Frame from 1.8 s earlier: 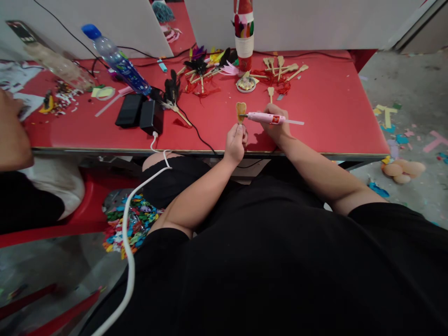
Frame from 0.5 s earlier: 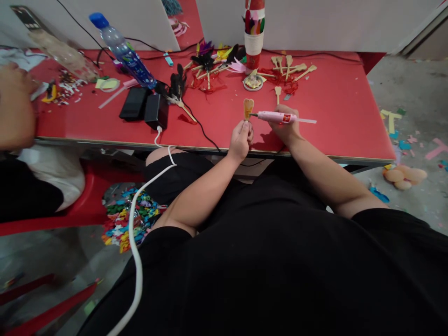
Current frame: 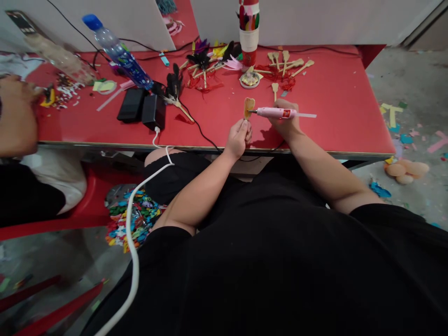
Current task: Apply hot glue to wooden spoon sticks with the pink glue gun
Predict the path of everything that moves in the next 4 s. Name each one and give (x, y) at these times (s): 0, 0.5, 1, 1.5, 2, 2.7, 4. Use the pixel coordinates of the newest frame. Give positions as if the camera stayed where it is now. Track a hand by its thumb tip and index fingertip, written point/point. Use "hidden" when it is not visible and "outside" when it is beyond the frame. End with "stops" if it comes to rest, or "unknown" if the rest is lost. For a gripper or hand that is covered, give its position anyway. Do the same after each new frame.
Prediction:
pink hot glue gun: (275, 113) (277, 113) (278, 113) (272, 116) (270, 117) (267, 121) (272, 116)

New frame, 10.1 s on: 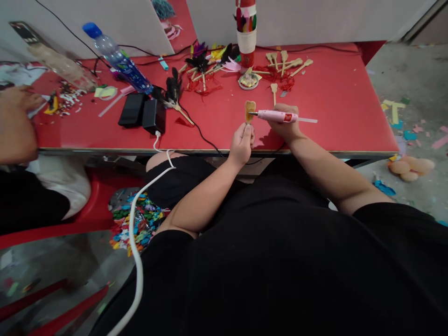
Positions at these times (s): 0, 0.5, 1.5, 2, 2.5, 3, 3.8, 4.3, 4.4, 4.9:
right hand: (260, 116)/(270, 121) (259, 114)/(271, 120) (257, 111)/(271, 118) (256, 110)/(271, 117) (257, 109)/(271, 117) (255, 109)/(268, 113) (256, 110)/(273, 117) (260, 115)/(272, 120) stops

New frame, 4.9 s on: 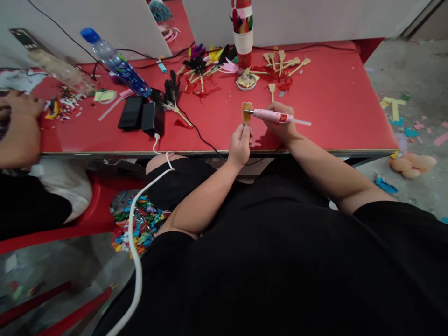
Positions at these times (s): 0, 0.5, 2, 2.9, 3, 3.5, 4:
right hand: (257, 117)/(266, 119) (257, 117)/(262, 120) (260, 112)/(268, 117) (266, 110)/(274, 117) (265, 111)/(274, 118) (261, 116)/(271, 119) (258, 111)/(270, 117)

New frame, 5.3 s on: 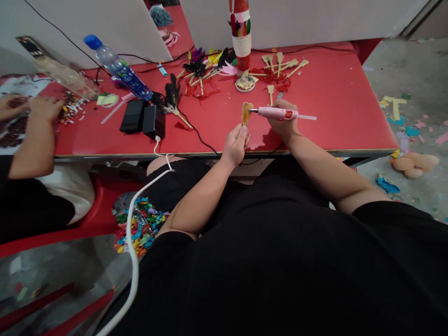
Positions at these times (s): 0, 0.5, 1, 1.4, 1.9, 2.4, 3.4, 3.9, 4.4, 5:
pink hot glue gun: (277, 113) (276, 112) (277, 112) (278, 112) (279, 112) (280, 112) (279, 118) (275, 110) (280, 102) (281, 103)
wooden spoon stick: (246, 113) (246, 113) (247, 114) (248, 114) (249, 114) (249, 115) (230, 110) (242, 111) (232, 107) (247, 111)
left hand: (247, 120)/(244, 136) (248, 120)/(243, 137) (248, 121)/(244, 138) (249, 122)/(243, 139) (250, 122)/(243, 139) (249, 126)/(244, 140) (237, 111)/(237, 127) (245, 114)/(248, 130) (237, 109)/(238, 131) (250, 119)/(250, 133)
right hand: (255, 108)/(274, 115) (258, 106)/(274, 117) (255, 105)/(269, 111) (259, 106)/(274, 115) (261, 105)/(275, 115) (264, 104)/(277, 114) (257, 117)/(273, 120) (255, 116)/(263, 112) (261, 104)/(269, 105) (263, 107)/(267, 113)

